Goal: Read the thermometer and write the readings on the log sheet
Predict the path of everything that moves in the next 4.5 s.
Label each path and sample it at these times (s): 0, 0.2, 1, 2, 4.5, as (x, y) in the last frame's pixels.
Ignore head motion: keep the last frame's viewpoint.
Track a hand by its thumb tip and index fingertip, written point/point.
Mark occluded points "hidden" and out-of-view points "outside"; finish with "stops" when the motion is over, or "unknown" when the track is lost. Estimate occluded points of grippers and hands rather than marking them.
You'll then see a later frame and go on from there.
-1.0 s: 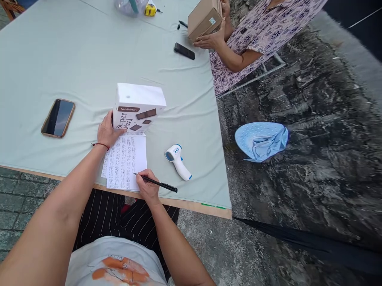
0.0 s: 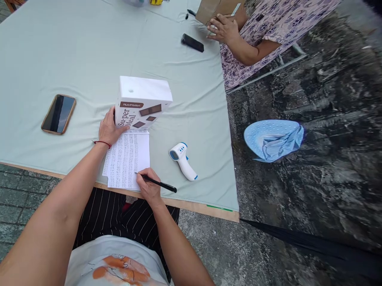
black pen: (156, 182) (156, 182) (157, 181) (157, 181) (133, 149)
white Super Meal box: (141, 105) (141, 105) (142, 105) (141, 104) (129, 110)
left hand: (127, 128)/(118, 105) (126, 128)/(118, 104) (126, 128)/(117, 104) (126, 128)/(118, 105) (115, 120)/(108, 109)
right hand: (140, 174)/(139, 179) (140, 174)/(140, 179) (140, 174)/(140, 178) (141, 174)/(141, 178) (182, 163)/(195, 153)

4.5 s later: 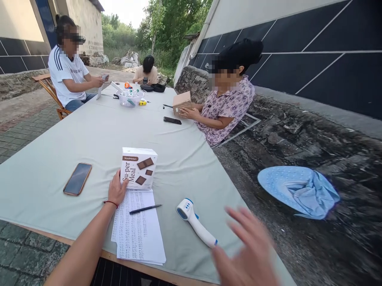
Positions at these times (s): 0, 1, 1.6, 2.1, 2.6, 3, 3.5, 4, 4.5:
black pen: (145, 209) (145, 209) (145, 209) (145, 209) (145, 209) (145, 209) (145, 209) (145, 208) (162, 212)
white and blue infrared thermometer: (195, 222) (153, 179) (150, 171) (149, 171) (150, 171) (186, 200) (187, 215) (193, 221) (193, 221)
right hand: (198, 225)/(208, 212) (146, 183)/(146, 189) (144, 173)/(145, 178) (143, 172)/(144, 177) (144, 173)/(145, 179) (182, 201)/(177, 202) (187, 223)/(188, 210) (155, 212)/(147, 203) (166, 221)/(165, 221)

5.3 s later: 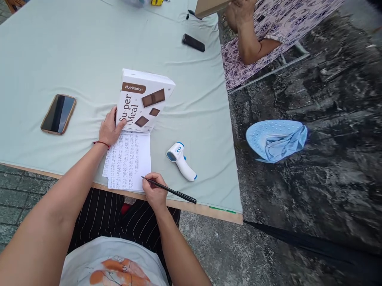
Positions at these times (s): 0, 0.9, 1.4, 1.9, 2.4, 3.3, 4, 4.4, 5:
black pen: (169, 189) (158, 187) (158, 186) (158, 187) (161, 188) (154, 185) (134, 148) stops
white and blue infrared thermometer: (181, 161) (181, 161) (181, 161) (181, 161) (181, 161) (181, 161) (181, 161) (174, 157) (154, 113)
white Super Meal box: (143, 102) (144, 102) (143, 101) (143, 102) (143, 102) (139, 104) (138, 104) stops
right hand: (144, 180)/(144, 180) (140, 178)/(137, 179) (140, 177)/(138, 178) (141, 178)/(139, 179) (143, 178)/(140, 180) (147, 168)/(144, 164) (159, 155)/(162, 146) (169, 160)/(175, 155) (144, 118)/(145, 125)

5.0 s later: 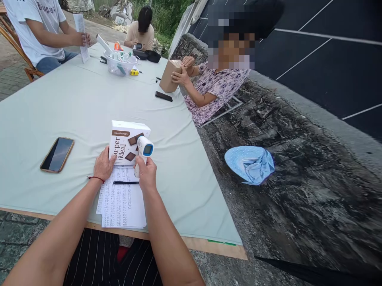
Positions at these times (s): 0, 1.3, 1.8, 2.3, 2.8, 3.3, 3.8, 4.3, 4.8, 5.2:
black pen: (128, 183) (128, 183) (128, 183) (128, 183) (128, 183) (128, 183) (128, 183) (129, 186) (154, 183) (164, 215)
white and blue infrared thermometer: (143, 153) (141, 153) (147, 166) (162, 179) (166, 194) (169, 188) (173, 192) stops
right hand: (136, 155)/(137, 160) (133, 155)/(135, 157) (140, 170)/(140, 171) (153, 182)/(152, 182) (154, 201)/(155, 196) (164, 193)/(170, 185) (158, 189)/(157, 180) (142, 189)/(138, 182) (147, 190)/(146, 190) (144, 197)/(143, 196)

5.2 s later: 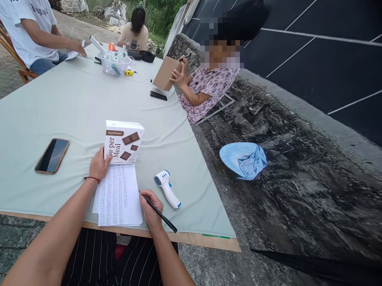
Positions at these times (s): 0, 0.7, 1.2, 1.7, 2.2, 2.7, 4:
black pen: (159, 212) (154, 223) (148, 221) (149, 221) (150, 220) (150, 220) (137, 193)
white Super Meal box: (123, 142) (127, 142) (127, 141) (127, 141) (127, 141) (127, 141) (127, 148)
right hand: (141, 196)/(140, 195) (136, 212)/(137, 217) (132, 212)/(134, 218) (133, 213)/(135, 219) (134, 213)/(136, 218) (135, 213)/(137, 218) (145, 191)/(145, 181)

